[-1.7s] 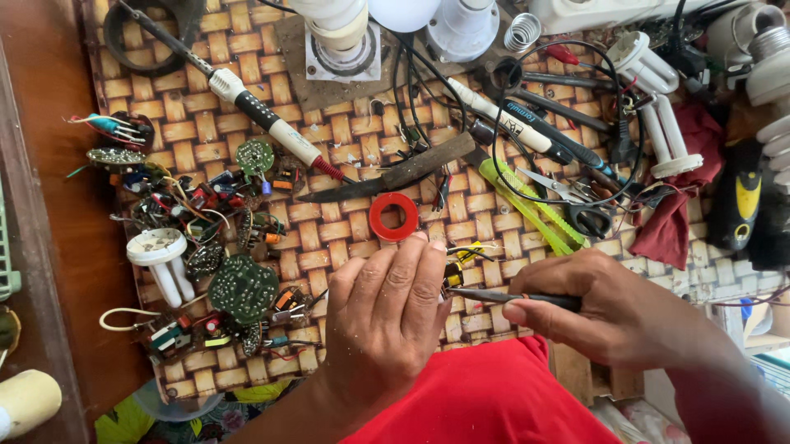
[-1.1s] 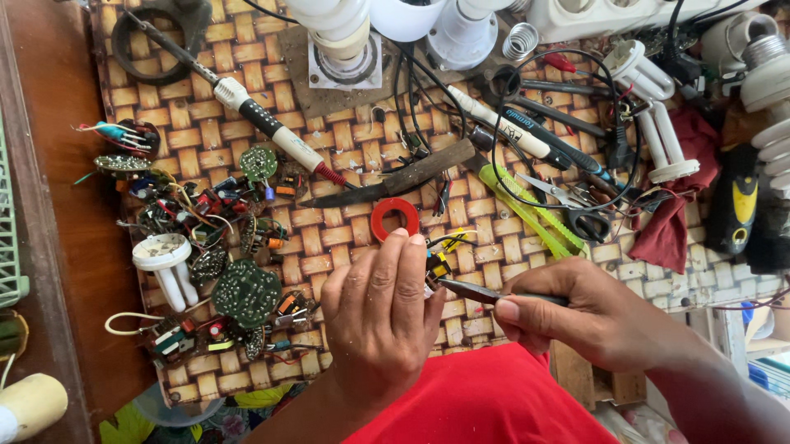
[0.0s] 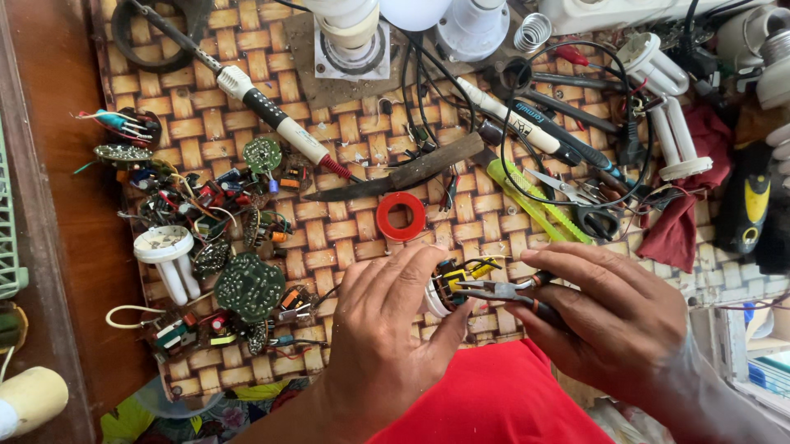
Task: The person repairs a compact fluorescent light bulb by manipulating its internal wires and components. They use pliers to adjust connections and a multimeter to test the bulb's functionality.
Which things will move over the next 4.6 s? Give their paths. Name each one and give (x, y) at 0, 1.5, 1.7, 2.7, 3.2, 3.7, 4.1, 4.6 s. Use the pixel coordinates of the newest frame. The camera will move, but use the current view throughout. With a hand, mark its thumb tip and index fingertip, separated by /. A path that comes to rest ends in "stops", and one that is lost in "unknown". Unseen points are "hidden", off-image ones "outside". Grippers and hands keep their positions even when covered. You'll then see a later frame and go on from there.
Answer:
opened compact fluorescent bulb with exposed circuit board: (439, 294) (459, 306) (457, 305) (475, 287) (494, 298) (492, 308) (499, 281) (500, 265)
black-handled needle-nose pliers: (521, 294) (531, 224) stops
left hand: (474, 300)/(443, 253) (487, 311)/(463, 264) (492, 314)/(463, 263) (487, 288)/(477, 254) (525, 299)/(496, 261) (524, 309)/(491, 270) (516, 292)/(493, 248) (524, 282)/(496, 235)
right hand: (510, 309)/(532, 298) (485, 320)/(495, 279) (487, 311)/(495, 286) (497, 289)/(496, 292) (525, 290)/(513, 296) (523, 332)/(532, 310) (502, 304)/(516, 290) (515, 287)/(517, 277)

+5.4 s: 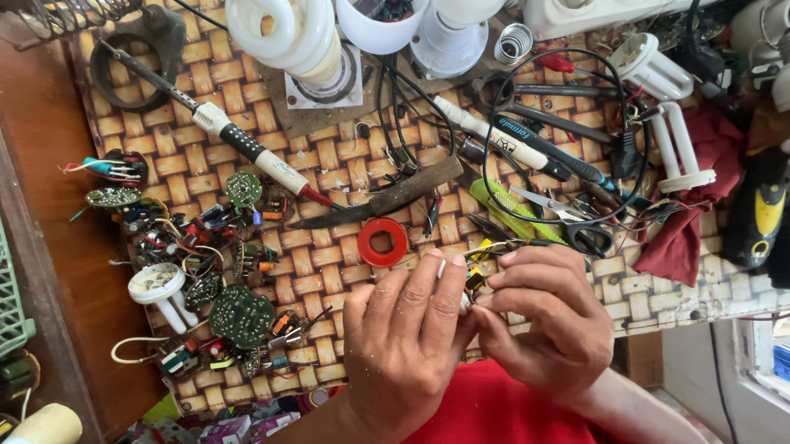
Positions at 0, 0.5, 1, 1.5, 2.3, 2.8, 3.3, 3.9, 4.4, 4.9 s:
opened compact fluorescent bulb with exposed circuit board: (464, 291) (457, 302) (461, 308) (457, 305) (457, 309) (444, 338) (446, 343) (443, 338) (438, 335) (436, 333)
left hand: (485, 308)/(459, 266) (494, 312)/(448, 271) (496, 326)/(458, 276) (491, 312)/(451, 276) (484, 317)/(452, 280) (472, 372)/(464, 310) (468, 380)/(470, 305) (465, 374)/(467, 306) (459, 370)/(460, 306) (460, 363)/(452, 302)
right hand: (479, 308)/(491, 303) (525, 304)/(525, 258) (501, 301)/(501, 285) (498, 323)/(503, 309) (486, 316)/(487, 309) (505, 299)/(481, 301) (482, 318)/(473, 306) (484, 315)/(472, 308) (483, 314)/(468, 305) (474, 316)/(465, 311)

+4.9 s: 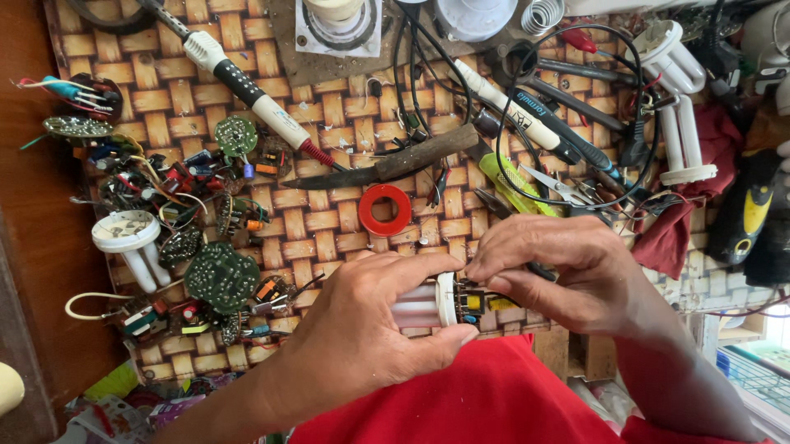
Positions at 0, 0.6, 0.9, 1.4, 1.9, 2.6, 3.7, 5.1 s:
opened compact fluorescent bulb with exposed circuit board: (446, 302) (443, 286) (441, 273) (440, 272) (440, 291) (439, 311) (436, 304) (456, 286)
left hand: (470, 334)/(465, 271) (461, 312)/(450, 252) (463, 282)/(443, 234) (464, 278)/(442, 234) (462, 309)/(448, 254) (453, 343)/(455, 279) (452, 346)/(459, 271) (481, 303)/(474, 252)
right hand: (489, 286)/(479, 280) (465, 271)/(473, 272) (468, 261)/(472, 272) (465, 259)/(469, 265) (487, 272)/(474, 267) (469, 291)/(457, 287) (520, 325)/(499, 272) (496, 311)/(496, 276)

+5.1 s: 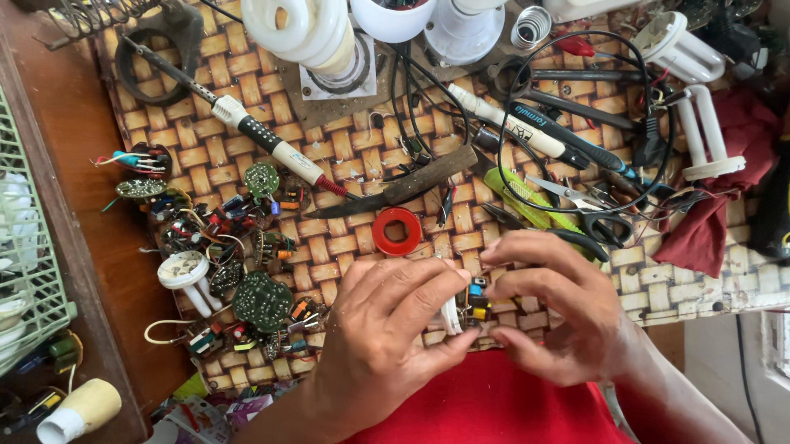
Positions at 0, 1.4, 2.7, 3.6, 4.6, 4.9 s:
opened compact fluorescent bulb with exposed circuit board: (453, 308) (456, 275) (436, 244) (433, 257) stops
left hand: (480, 322)/(464, 277) (471, 295)/(456, 255) (415, 245)/(441, 203) (427, 289)/(410, 213) (444, 293)/(427, 222) (444, 289)/(423, 223)
right hand: (494, 330)/(493, 295) (477, 295)/(484, 293) (461, 294)/(430, 277) (480, 268)/(486, 245) (492, 260)/(495, 258) (494, 264)/(484, 249)

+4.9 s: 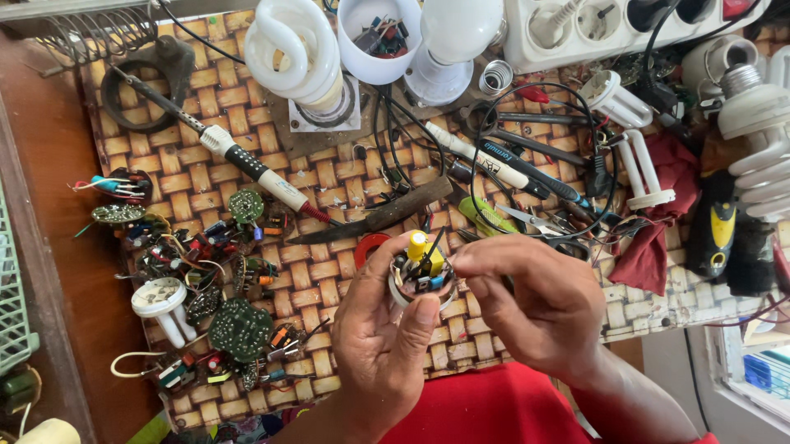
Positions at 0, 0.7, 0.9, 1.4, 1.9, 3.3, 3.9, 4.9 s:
left hand: (429, 303)/(407, 243) (428, 302)/(406, 242) (433, 307)/(411, 247) (445, 310)/(420, 246) stops
right hand: (472, 279)/(463, 267) (464, 285)/(478, 283) (469, 287)/(478, 284) (473, 298)/(485, 293) (471, 293)/(481, 294) (485, 290)/(485, 286) (480, 299)/(479, 291) (479, 305)/(485, 292)

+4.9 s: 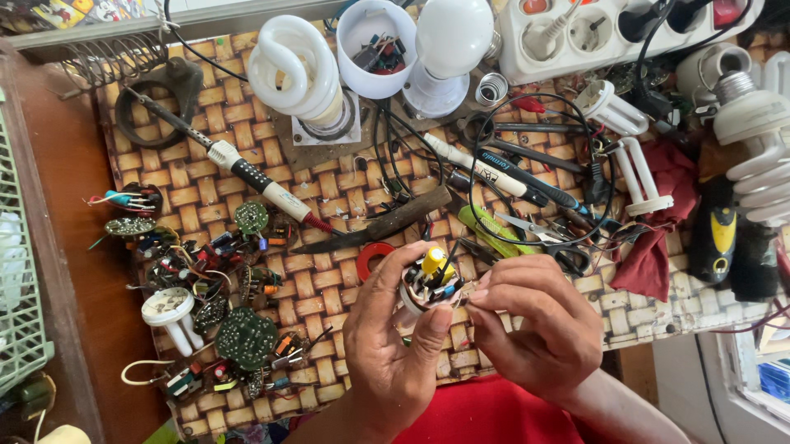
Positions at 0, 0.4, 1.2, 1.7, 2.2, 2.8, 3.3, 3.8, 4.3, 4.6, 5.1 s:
opened compact fluorescent bulb with exposed circuit board: (431, 284) (432, 283) (434, 282) (433, 282) (437, 279) (437, 276) (436, 273) (444, 284) (434, 283) (437, 289) (443, 298)
left hand: (443, 311)/(420, 253) (443, 310)/(422, 252) (445, 311)/(426, 251) (445, 307)/(427, 249) (450, 305)/(426, 245) (450, 299)/(428, 245) (440, 296)/(425, 242) (452, 307)/(444, 252) (433, 305)/(426, 248) (437, 314)/(428, 257) (446, 325)/(448, 268)
right hand: (474, 310)/(481, 297) (475, 305)/(485, 296) (471, 303)/(476, 297) (465, 304)/(469, 296) (478, 288)/(484, 281) (476, 278)/(478, 279) (479, 275)/(475, 280) (486, 279)/(479, 287) (506, 302)/(488, 291) (473, 316)/(484, 307) (489, 318)/(491, 309)

